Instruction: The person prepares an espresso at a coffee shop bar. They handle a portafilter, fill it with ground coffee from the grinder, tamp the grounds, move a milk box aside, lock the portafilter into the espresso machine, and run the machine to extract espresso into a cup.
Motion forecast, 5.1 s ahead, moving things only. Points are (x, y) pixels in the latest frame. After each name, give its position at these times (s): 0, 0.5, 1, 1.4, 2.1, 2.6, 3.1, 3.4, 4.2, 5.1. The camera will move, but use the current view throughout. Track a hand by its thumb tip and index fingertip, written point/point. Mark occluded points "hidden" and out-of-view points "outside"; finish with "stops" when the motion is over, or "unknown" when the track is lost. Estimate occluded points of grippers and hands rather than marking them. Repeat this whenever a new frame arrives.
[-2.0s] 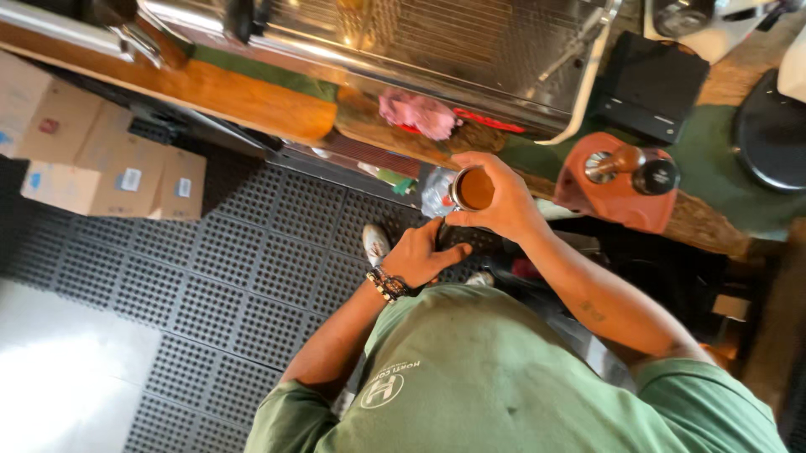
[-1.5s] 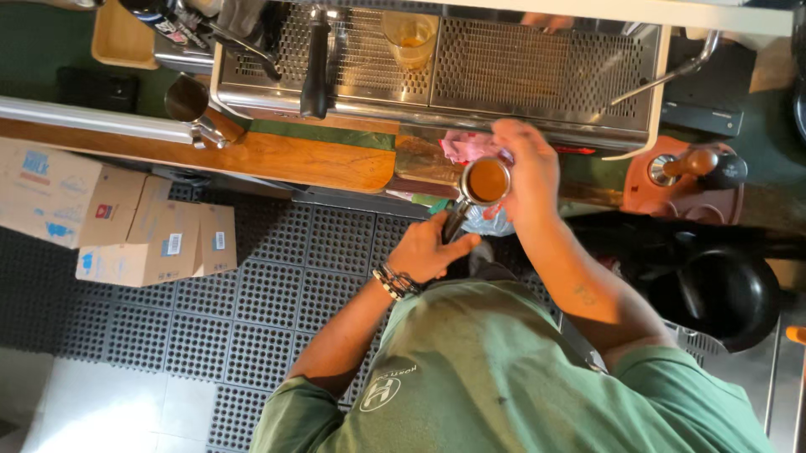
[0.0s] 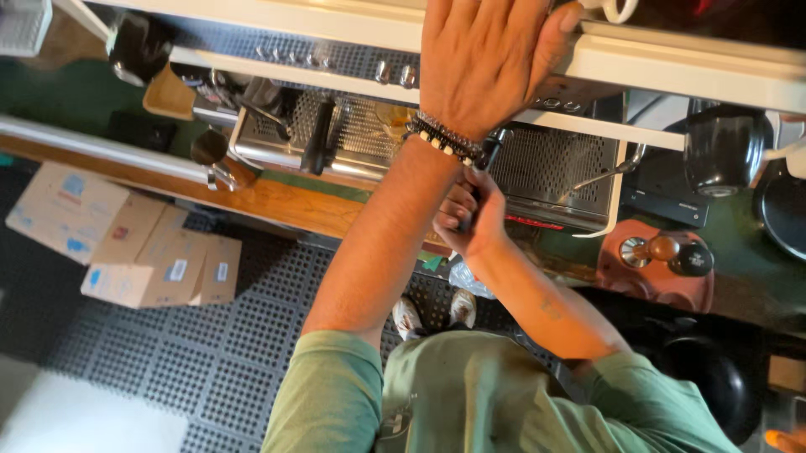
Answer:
black-handled portafilter: (485, 156) (481, 155) (486, 168) (496, 178) stops
black-handled portafilter: (321, 128) (321, 128) (321, 128) (321, 128) (321, 128) (321, 128) (333, 117) (370, 259) (649, 260) (726, 155)
clear glass cup: (395, 120) (396, 123) (396, 127) (396, 130) (493, 148) stops
right hand: (477, 163)/(476, 187) (461, 173)/(470, 196) (494, 191)/(468, 208) (531, 197)/(567, 148) (559, 185)/(605, 133) (508, 249)/(506, 243) (452, 282)/(453, 277) (491, 293)/(491, 291) unknown

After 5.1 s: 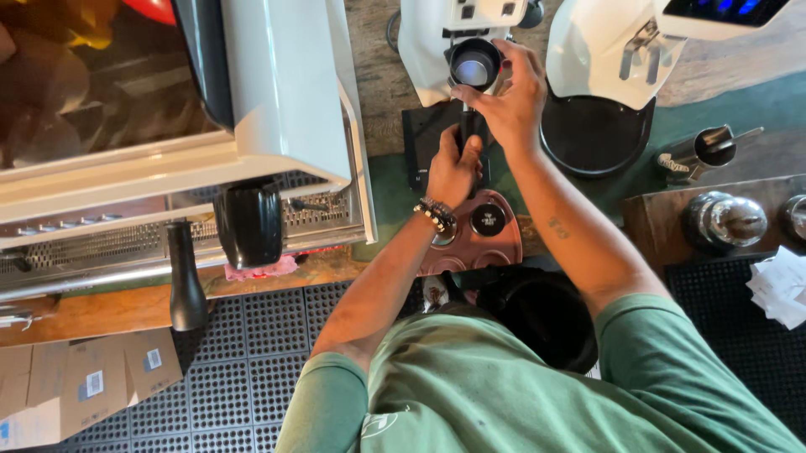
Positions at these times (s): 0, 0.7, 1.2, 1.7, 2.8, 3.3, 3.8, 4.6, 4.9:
black-handled portafilter: (469, 107) (468, 88) (467, 152) stops
left hand: (477, 138)/(465, 129) (465, 103)/(466, 102) outside outside (230, 248)/(222, 255) (226, 247)/(220, 256) stops
right hand: (455, 92)/(496, 45) (487, 113)/(518, 90) (414, 257)/(410, 253) (369, 278)/(363, 271) (355, 232)/(359, 227) (359, 229)/(368, 237) stops

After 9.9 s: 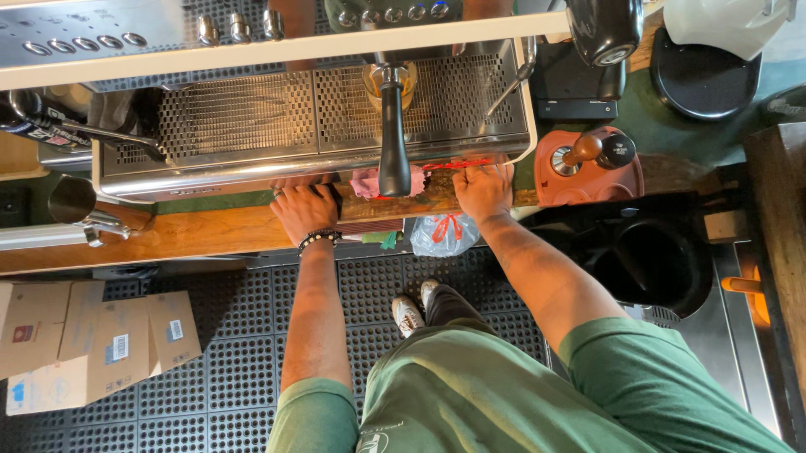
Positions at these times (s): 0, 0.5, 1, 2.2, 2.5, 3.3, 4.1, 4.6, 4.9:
black-handled portafilter: (612, 79) (612, 79) (612, 79) (592, 20) (590, 17) (597, 163) (561, 222) (557, 223) (554, 224)
black dosing funnel ring: hidden hidden hidden outside outside (591, 144) (563, 200) (573, 196) (625, 88)
left hand: (319, 184)/(302, 191) (317, 186)/(300, 190) (331, 238)/(313, 230) (601, 41)/(582, 52) (595, 27)/(582, 48) (595, 202)/(578, 196) (568, 248)/(557, 257) (560, 247)/(550, 256) (560, 248)/(550, 257)
right hand: (458, 172)/(466, 179) (460, 171)/(465, 175) (455, 197)/(470, 205) (620, 130)/(613, 139) (622, 129)/(617, 138) (619, 179)/(647, 106) (558, 222)/(565, 179) (564, 219)/(573, 172) (607, 112)/(638, 64)

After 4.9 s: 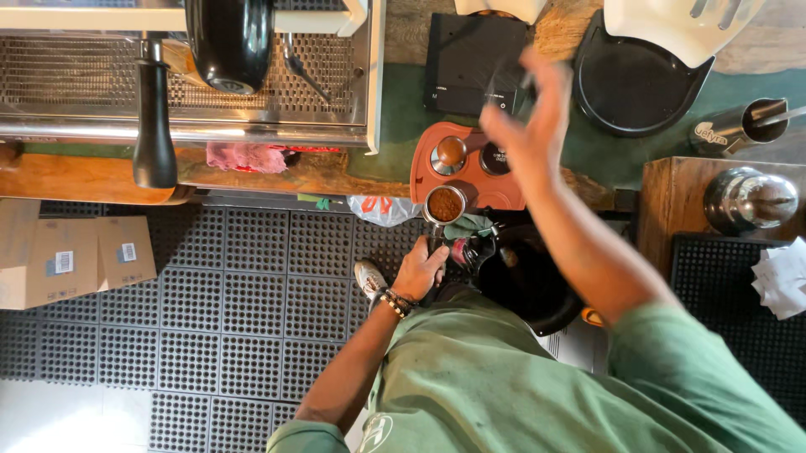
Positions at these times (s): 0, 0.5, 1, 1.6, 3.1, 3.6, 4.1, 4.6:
black-handled portafilter: (440, 223) (441, 224) (445, 224) (444, 233) (446, 226) (446, 227) (443, 238) (441, 239)
black dosing funnel ring: (510, 88) hidden hidden hidden hidden hidden hidden outside
round black coffee distributor: (495, 159) (495, 159) (485, 186) (445, 214) (505, 158) stops
wooden-handled steel tamper: (448, 155) (448, 155) (448, 155) (448, 155) (448, 207) (447, 208) (446, 216) (447, 215)
left hand: (446, 248)/(439, 254) (451, 247)/(443, 250) (456, 248)/(448, 249) (459, 247)/(448, 246) (460, 245)/(451, 241) (460, 248)/(450, 239) (459, 250)/(449, 248) (455, 253)/(448, 248)
right hand: (488, 113)/(526, 61) (498, 68)/(517, 37) (484, 207)/(468, 172) (455, 230)/(435, 200) (463, 210)/(468, 202) (467, 215)/(469, 212) (454, 226)/(460, 223) (451, 227)/(456, 225)

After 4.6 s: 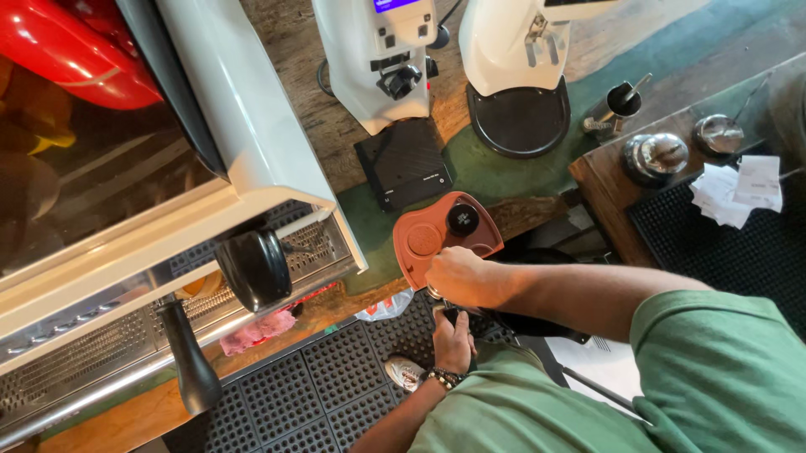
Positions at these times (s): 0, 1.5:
black-handled portafilter: (447, 306) (419, 329)
wooden-handled steel tamper: (441, 284) (413, 240)
left hand: (465, 311)/(457, 309) (430, 357)/(422, 353)
right hand: (450, 292)/(452, 288) (422, 313)/(384, 272)

